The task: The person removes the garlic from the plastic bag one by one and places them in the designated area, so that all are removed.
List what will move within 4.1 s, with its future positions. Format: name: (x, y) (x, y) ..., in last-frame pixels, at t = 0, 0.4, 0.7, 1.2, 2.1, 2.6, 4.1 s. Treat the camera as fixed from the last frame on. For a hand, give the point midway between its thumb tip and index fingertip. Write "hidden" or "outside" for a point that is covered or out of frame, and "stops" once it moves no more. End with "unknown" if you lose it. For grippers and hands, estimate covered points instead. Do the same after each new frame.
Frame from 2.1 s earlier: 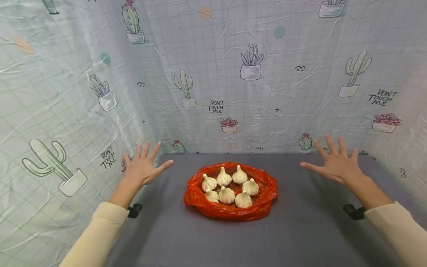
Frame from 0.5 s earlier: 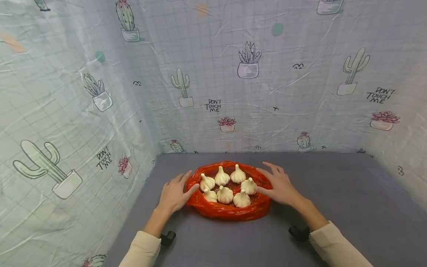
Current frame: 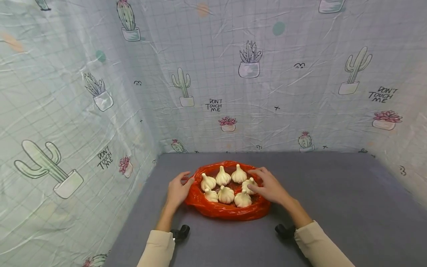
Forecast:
white garlic bulb: (250, 186) (249, 186) (249, 185) (250, 185) (253, 182) (262, 175) (288, 172)
right hand: (246, 179) (245, 183) (245, 185) (246, 185) (251, 181) (260, 174) (287, 170)

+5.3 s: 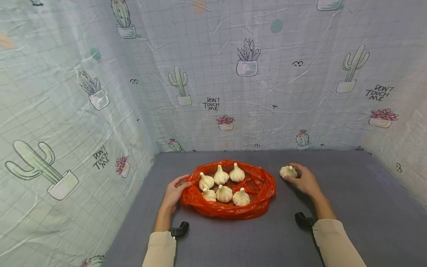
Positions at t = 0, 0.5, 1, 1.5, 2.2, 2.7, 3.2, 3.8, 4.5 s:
right hand: (287, 171) (289, 166) (285, 160) (270, 162) (248, 177) (240, 189) (238, 197) (237, 198) (238, 194)

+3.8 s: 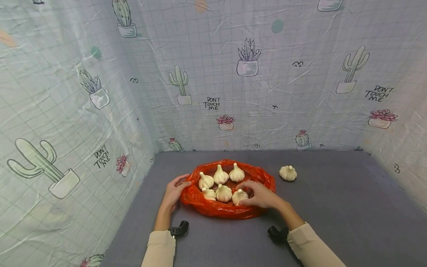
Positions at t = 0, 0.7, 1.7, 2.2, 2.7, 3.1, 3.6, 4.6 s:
white garlic bulb: (240, 197) (242, 194) (252, 182) (261, 175) (272, 169) (283, 164) (298, 162) (307, 169)
right hand: (237, 197) (238, 193) (248, 181) (257, 173) (269, 166) (282, 161) (298, 158) (308, 165)

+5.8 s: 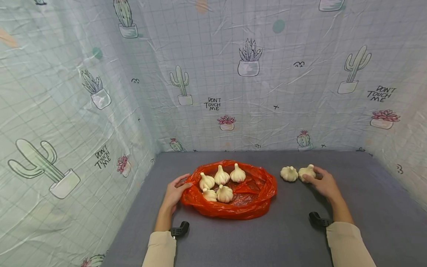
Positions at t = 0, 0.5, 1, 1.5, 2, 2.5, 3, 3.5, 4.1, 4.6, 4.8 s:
right hand: (308, 171) (308, 171) (308, 163) (289, 156) (247, 174) (238, 175) (236, 172) (236, 171) (236, 173) (238, 173) (240, 175)

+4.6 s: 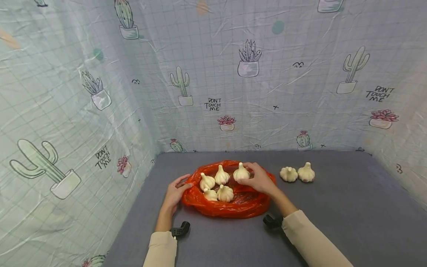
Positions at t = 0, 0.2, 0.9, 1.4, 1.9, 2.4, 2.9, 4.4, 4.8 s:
white garlic bulb: (242, 174) (243, 176) (254, 178) (260, 177) (265, 175) (276, 168) (290, 162) (325, 166) (325, 169)
right hand: (238, 173) (240, 175) (251, 178) (257, 177) (263, 174) (274, 167) (289, 160) (324, 163) (325, 168)

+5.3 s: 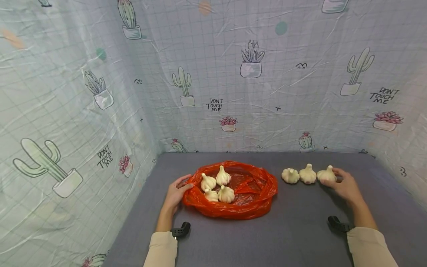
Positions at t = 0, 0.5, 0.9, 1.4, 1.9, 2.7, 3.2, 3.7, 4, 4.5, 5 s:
right hand: (327, 174) (327, 174) (328, 174) (328, 173) (327, 164) (263, 175) (235, 192) (225, 192) stops

